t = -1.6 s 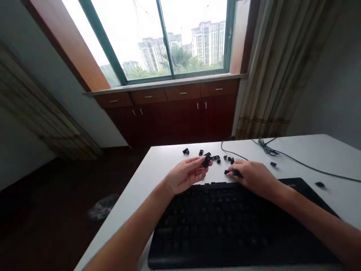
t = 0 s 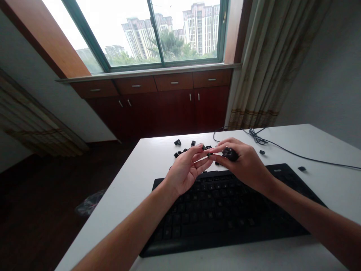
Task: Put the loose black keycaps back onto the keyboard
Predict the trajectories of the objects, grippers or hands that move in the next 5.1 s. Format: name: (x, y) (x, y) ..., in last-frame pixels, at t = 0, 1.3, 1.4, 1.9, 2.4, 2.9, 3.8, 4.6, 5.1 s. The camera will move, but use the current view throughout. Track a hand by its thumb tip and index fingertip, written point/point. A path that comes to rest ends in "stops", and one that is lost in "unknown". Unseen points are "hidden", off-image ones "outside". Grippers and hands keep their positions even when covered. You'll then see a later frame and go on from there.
black-handled screwdriver: (231, 154) (278, 226) (281, 224) (270, 213) (269, 219) (270, 216) (279, 180) (234, 215) (240, 227)
black keycap: (204, 148) (204, 199) (203, 198) (203, 199) (203, 199) (202, 199) (200, 192) (205, 200) (213, 211)
left hand: (202, 147)/(203, 147) (202, 203)/(207, 197) (203, 203)/(207, 198) (203, 203)/(207, 197) (203, 203)/(208, 198) (203, 204)/(208, 198) (202, 200)/(203, 189) (207, 208)/(204, 196) (204, 216)/(213, 202)
right hand: (213, 156)/(211, 151) (264, 211)/(244, 200) (272, 207)/(249, 201) (261, 205)/(248, 203) (261, 205)/(248, 205) (257, 207)/(249, 207) (244, 170)/(267, 200) (216, 214)/(203, 201) (227, 221)/(211, 210)

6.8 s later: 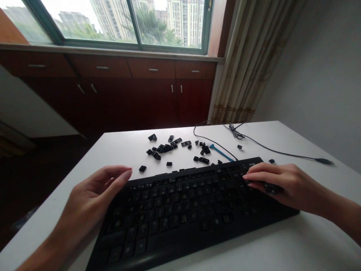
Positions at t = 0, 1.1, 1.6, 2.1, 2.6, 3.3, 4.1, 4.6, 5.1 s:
black-handled screwdriver: (272, 188) (272, 188) (290, 147) (276, 161) (284, 165) (250, 147) (195, 145) (177, 149) (166, 146)
left hand: (130, 176)/(128, 170) (130, 176)/(128, 170) (130, 176)/(129, 170) (131, 176)/(130, 170) (131, 176)/(130, 171) (150, 171)/(154, 163) (164, 158)/(163, 149) (155, 148)/(159, 146) (156, 157)/(162, 154)
right hand: (260, 185)/(248, 181) (261, 184)/(247, 184) (267, 137)/(284, 168) (251, 155)/(268, 178) (252, 157)/(270, 182) (233, 149)/(232, 148) (188, 148)/(186, 145) (171, 153)/(167, 148) (164, 152)/(160, 152)

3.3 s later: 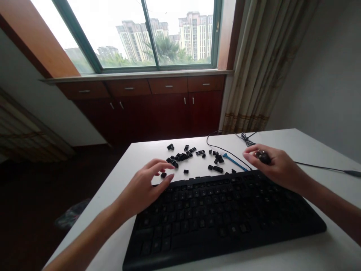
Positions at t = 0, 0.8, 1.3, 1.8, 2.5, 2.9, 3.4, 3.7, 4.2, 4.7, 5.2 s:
black-handled screwdriver: (263, 157) (209, 154) (193, 157) (183, 154) (206, 144) (205, 150) (218, 156) (218, 157) (216, 159) (176, 217) (177, 213)
black keycap: hidden hidden hidden hidden (199, 148) (200, 148) (202, 148) (202, 149) (192, 156) (160, 221) (162, 211)
black keycap: hidden hidden hidden hidden hidden (179, 151) (183, 150) (187, 151) (183, 148) (142, 177) (143, 179)
left hand: (172, 177)/(174, 169) (181, 165)/(181, 157) (174, 156)/(177, 154) (175, 164)/(179, 162) (181, 163)/(183, 163) (176, 149)/(182, 147) (179, 149)/(185, 144) (182, 149)/(189, 144) (180, 147)/(185, 144) (141, 174)/(150, 171) (139, 176)/(151, 173)
right hand: (246, 158)/(246, 157) (203, 157)/(201, 154) (187, 161)/(184, 157) (182, 160)/(178, 160) (199, 150)/(197, 146) (194, 155)/(195, 153) (203, 144)/(198, 147) (204, 145)/(198, 146) (195, 160)/(195, 157) (168, 224)/(158, 224) (168, 215)/(160, 210)

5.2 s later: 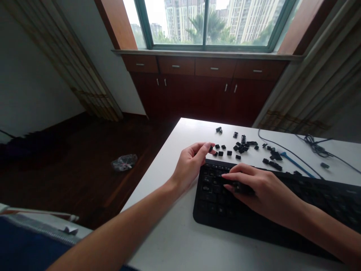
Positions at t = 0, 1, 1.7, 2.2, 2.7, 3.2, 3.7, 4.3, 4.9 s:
black-handled screwdriver: (241, 188) (248, 196) (249, 203) (269, 170) (270, 164) (263, 173) (244, 151) (241, 159) (243, 186)
black keycap: (224, 181) (225, 187) (226, 191) hidden hidden hidden hidden hidden hidden
black keycap: (211, 148) (209, 148) (209, 148) (208, 147) (205, 145) (209, 145) (213, 147) (220, 151) (222, 180)
left hand: (210, 144)/(216, 145) (208, 143)/(214, 145) (207, 143)/(214, 145) (207, 142)/(213, 144) (204, 141)/(209, 142) (208, 142)/(212, 143) (211, 144)/(215, 145) (214, 149)/(218, 150) (204, 146)/(205, 142)
right hand: (232, 187)/(222, 180) (236, 194)/(229, 193) (235, 197)/(232, 201) (239, 172)/(248, 179) (234, 157)/(259, 186) (225, 164)/(242, 196) (220, 149)/(226, 150) (223, 158)/(217, 147) (233, 184)/(223, 179)

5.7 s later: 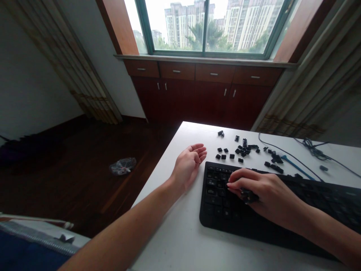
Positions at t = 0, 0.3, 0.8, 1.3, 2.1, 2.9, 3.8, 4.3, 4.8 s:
black-handled screwdriver: (249, 196) (272, 163) (260, 155) (252, 163) (259, 159) (262, 168) (257, 173) (252, 173) (249, 174)
black keycap: hidden hidden hidden (221, 165) (228, 158) (234, 165) (239, 170) stops
left hand: (202, 161)/(203, 146) (202, 161)/(201, 145) (208, 149)/(205, 142) (228, 171)/(226, 163) (228, 166)/(229, 156) (230, 161)/(230, 161) (226, 158)/(224, 157) (224, 156)/(222, 157) (225, 156)/(223, 157)
right hand: (238, 192)/(232, 194) (240, 163)/(258, 183) (231, 151)/(247, 178) (231, 163)/(229, 160) (238, 160)/(232, 155) (243, 170)/(233, 163) (246, 172)/(240, 172) stops

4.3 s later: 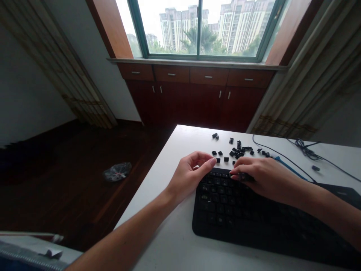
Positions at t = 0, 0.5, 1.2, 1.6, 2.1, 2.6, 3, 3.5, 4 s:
black-handled screwdriver: (245, 177) (243, 178) (254, 143) (248, 156) (274, 141) (234, 148) (230, 145) (274, 154) (278, 154)
black keycap: hidden hidden hidden hidden hidden hidden (216, 143) (226, 145) (229, 149)
left hand: (216, 161)/(215, 161) (216, 160)/(215, 162) (214, 158)/(213, 160) (213, 157)/(212, 160) (210, 157)/(209, 158) (220, 154)/(221, 149) (217, 141)/(218, 141) (224, 142)/(228, 142) (234, 153)/(232, 146)
right hand: (239, 176)/(232, 177) (238, 177)/(234, 178) (236, 132)/(250, 159) (231, 147)/(247, 169) (241, 137)/(258, 159) (226, 150)/(225, 150) (220, 149)/(223, 151) (256, 143)/(246, 141) (261, 147)/(251, 145)

